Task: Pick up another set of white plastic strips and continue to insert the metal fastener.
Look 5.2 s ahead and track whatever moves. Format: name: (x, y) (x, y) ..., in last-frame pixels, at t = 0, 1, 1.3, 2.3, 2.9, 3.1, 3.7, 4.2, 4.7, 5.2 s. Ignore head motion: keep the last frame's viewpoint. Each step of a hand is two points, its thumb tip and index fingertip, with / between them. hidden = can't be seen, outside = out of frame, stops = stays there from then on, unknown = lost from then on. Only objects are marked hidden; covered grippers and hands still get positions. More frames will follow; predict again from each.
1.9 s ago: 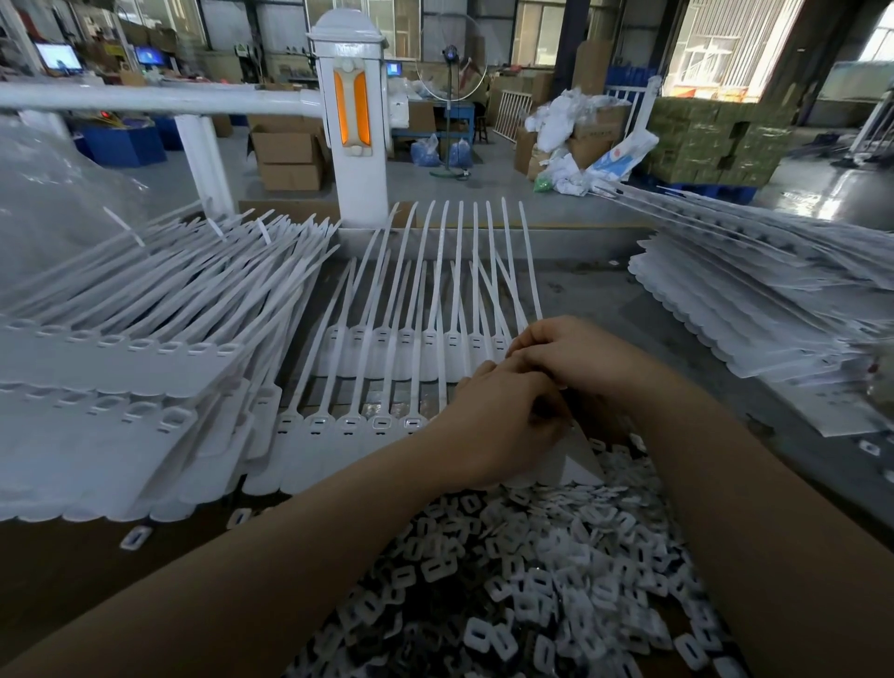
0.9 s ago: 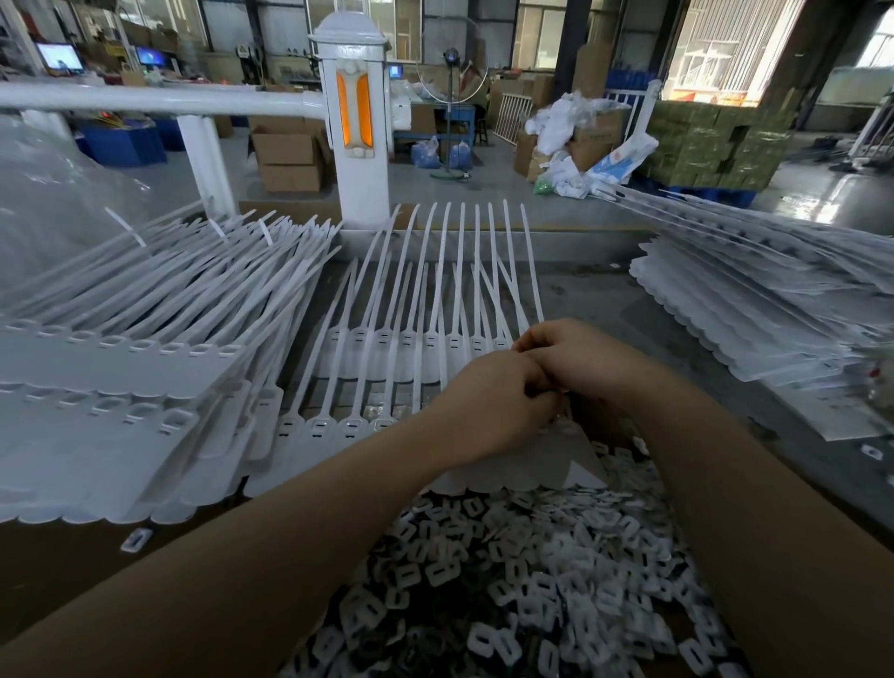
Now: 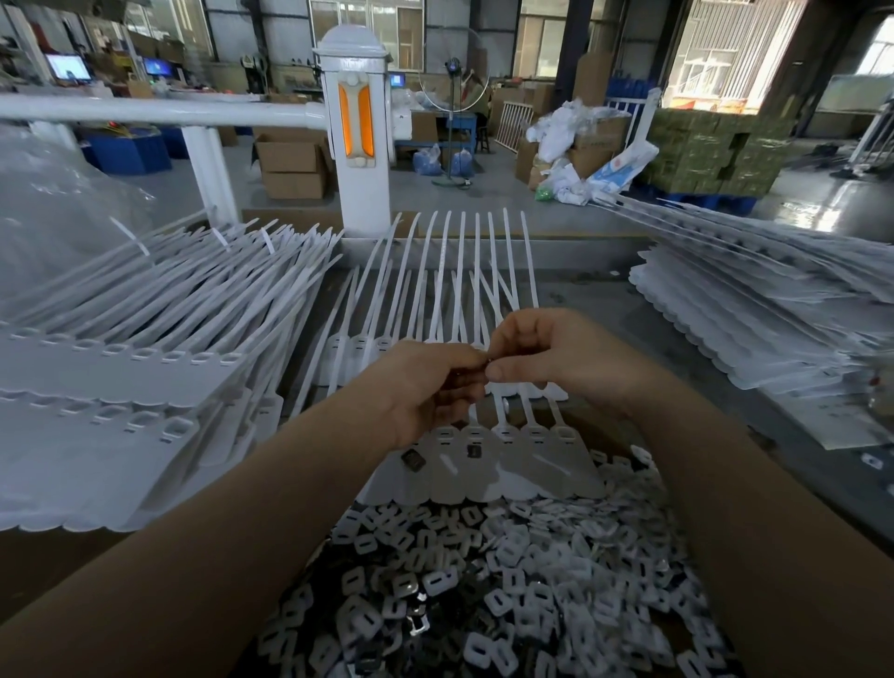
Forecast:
small metal fastener: (485, 366) (499, 360) (524, 379) hidden hidden hidden hidden hidden hidden hidden
small metal fastener: hidden hidden hidden hidden hidden hidden hidden hidden (516, 382) (499, 369)
left hand: (489, 359)/(491, 369) (499, 359)/(495, 368) (524, 376)/(516, 388) (558, 417)/(551, 418) (539, 420)/(578, 405) (547, 425)/(574, 420) (544, 446)/(567, 418) (572, 513)/(576, 507) (511, 383)/(518, 390) (501, 369)/(505, 371)
right hand: (482, 373)/(487, 360) (497, 340)/(493, 353) (515, 340)/(508, 347) (519, 354)/(507, 356) (523, 348)/(512, 354) (520, 351)/(510, 356) (521, 348)/(509, 353) (524, 351)/(512, 356) (513, 348)/(506, 355) (496, 371)/(500, 373)

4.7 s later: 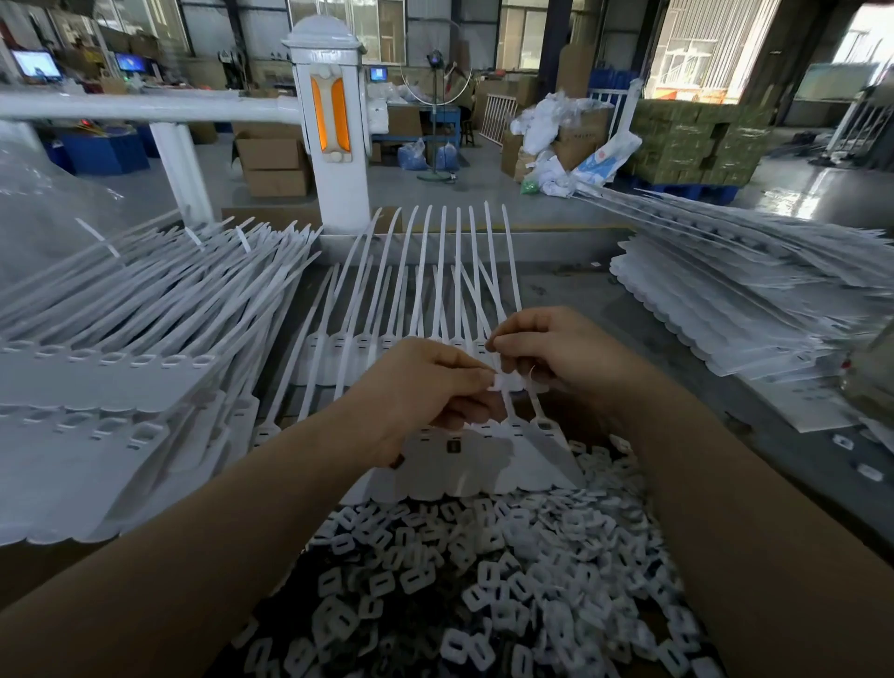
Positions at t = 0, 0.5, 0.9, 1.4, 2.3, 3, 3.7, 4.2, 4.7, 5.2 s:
small metal fastener: (496, 376) (478, 364) (483, 359) (518, 387) hidden hidden hidden hidden hidden hidden
left hand: (491, 377)/(498, 384) (481, 363)/(485, 366) (480, 366)/(483, 359) (503, 390)/(521, 383) (538, 394)/(528, 417) (541, 407)/(551, 411) (544, 415)/(562, 420) (539, 433)/(548, 424) (525, 435)/(551, 418) (452, 451)/(465, 435)
right hand: (493, 342)/(486, 349) (476, 366)/(480, 367) (480, 368)/(479, 371) (517, 347)/(498, 349) (515, 357)/(494, 358) stops

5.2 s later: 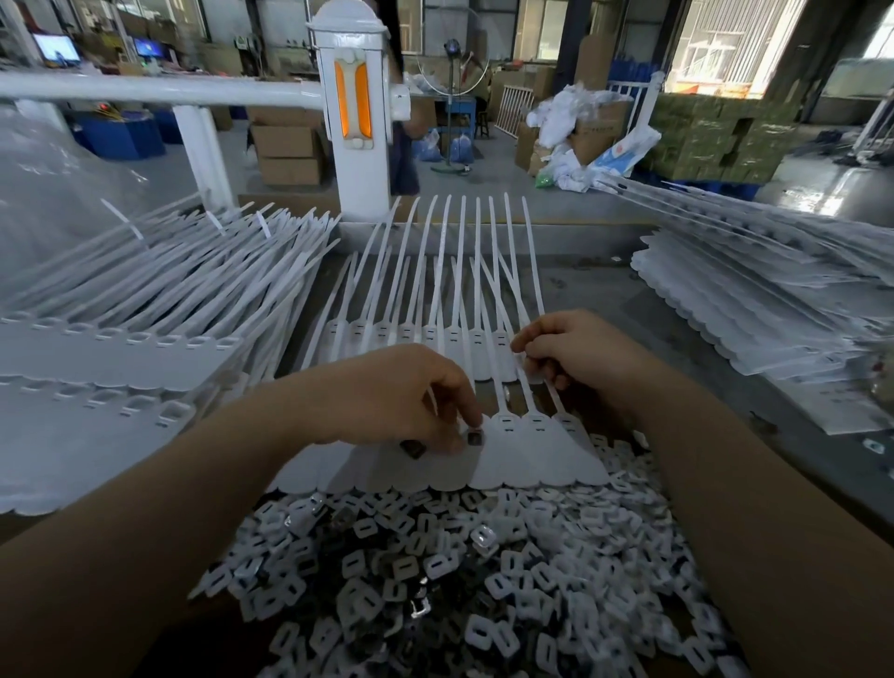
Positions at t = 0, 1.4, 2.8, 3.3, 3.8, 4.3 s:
set of white plastic seal strips: (429, 380) (429, 380) (423, 371) (429, 365) (449, 362) (477, 333)
left hand: (472, 442)/(486, 427) (427, 409)/(425, 385) (376, 484)/(385, 400) (379, 478)/(387, 398) (401, 477)/(397, 396) (433, 460)/(414, 375)
right hand: (532, 349)/(513, 352) (517, 360)/(509, 356) (530, 359)/(574, 381) (527, 360)/(554, 381) (534, 367)/(520, 367) (573, 326)/(570, 319)

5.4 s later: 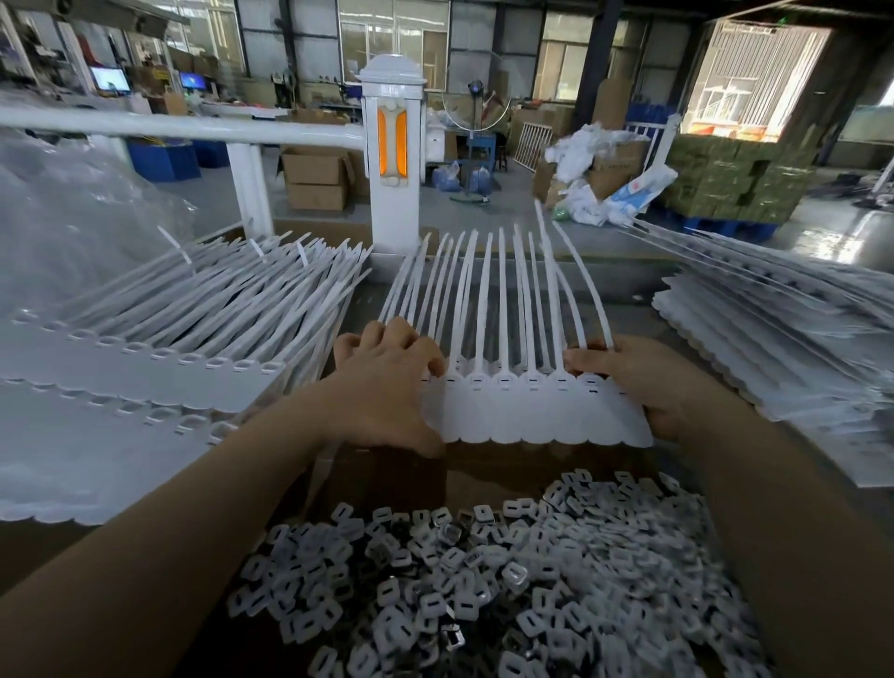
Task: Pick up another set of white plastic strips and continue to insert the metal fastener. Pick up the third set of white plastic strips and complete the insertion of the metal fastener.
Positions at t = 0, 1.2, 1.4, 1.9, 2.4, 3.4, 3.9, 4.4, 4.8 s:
set of white plastic seal strips: (489, 350) (456, 329) (459, 337) stops
set of white plastic seal strips: (189, 337) (189, 337) (181, 335) (181, 323) (310, 371) (488, 386) stops
left hand: (448, 453)/(447, 369) (318, 360)/(295, 319) (297, 366)/(276, 339) (321, 311)/(306, 320) (448, 335)/(468, 323) (466, 451)/(488, 395) (456, 462)/(496, 414) (406, 498)/(459, 395) (420, 417)/(437, 399)
right hand: (563, 353)/(561, 362) (514, 397)/(490, 355) (511, 386)/(490, 357) (517, 349)/(490, 347) (507, 308)/(474, 374) (583, 392)/(595, 368) (449, 528)/(433, 521) (435, 535)/(426, 530) (437, 408)/(443, 413)

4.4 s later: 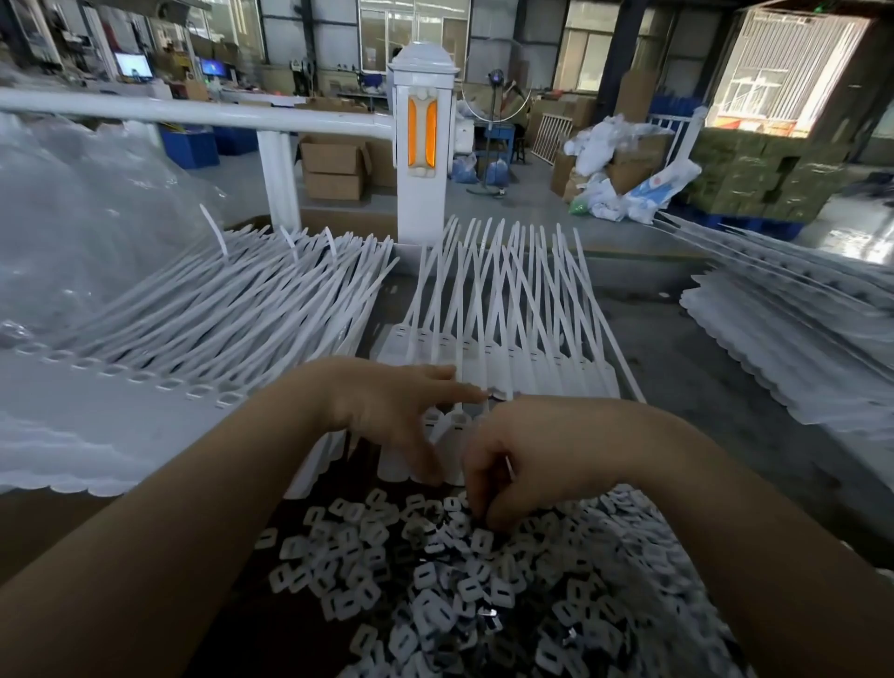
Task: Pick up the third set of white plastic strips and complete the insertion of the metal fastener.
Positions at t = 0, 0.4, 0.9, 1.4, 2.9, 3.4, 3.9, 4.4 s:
small metal fastener: hidden (472, 392) (473, 376) (424, 387) (407, 413) (406, 415) (406, 416) hidden
left hand: (441, 486)/(491, 387) (458, 407)/(474, 391) (470, 371)/(467, 383) (423, 377)/(418, 383) (415, 404)/(396, 412) (411, 409)/(394, 411) (411, 406)/(400, 407) (463, 460)/(460, 451)
right hand: (473, 523)/(463, 518) (475, 399)/(481, 404) (478, 385)/(479, 391) (467, 431)/(473, 428) stops

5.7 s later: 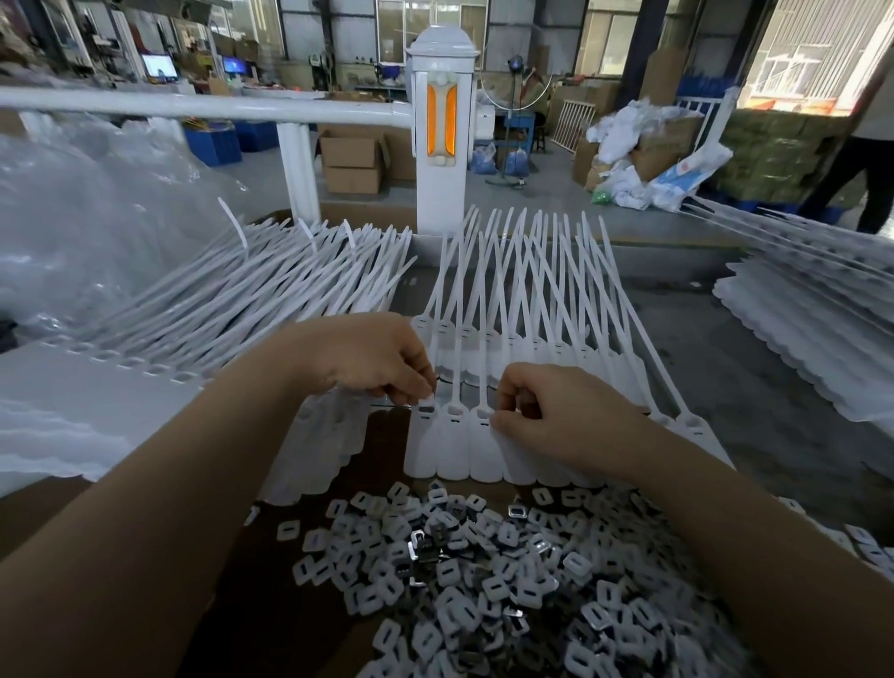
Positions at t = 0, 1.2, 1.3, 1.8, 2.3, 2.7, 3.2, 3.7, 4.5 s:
small metal fastener: hidden hidden hidden hidden (513, 422) (493, 389) (491, 383) (465, 379) (452, 412)
left hand: (428, 392)/(429, 398) (442, 400)/(442, 394) (467, 418)/(466, 412) (530, 508)/(532, 495) (508, 432)/(504, 434) (480, 393)/(488, 384) (472, 373)/(482, 373) (463, 372)/(456, 383) (458, 403)/(451, 405)
right hand: (485, 410)/(501, 413) (484, 409)/(502, 412) (484, 410)/(501, 410) (503, 411)/(510, 410) (494, 400)/(504, 405) (499, 383)/(496, 389) (497, 379)/(493, 390) (492, 391)/(489, 400) (496, 397)/(491, 400)

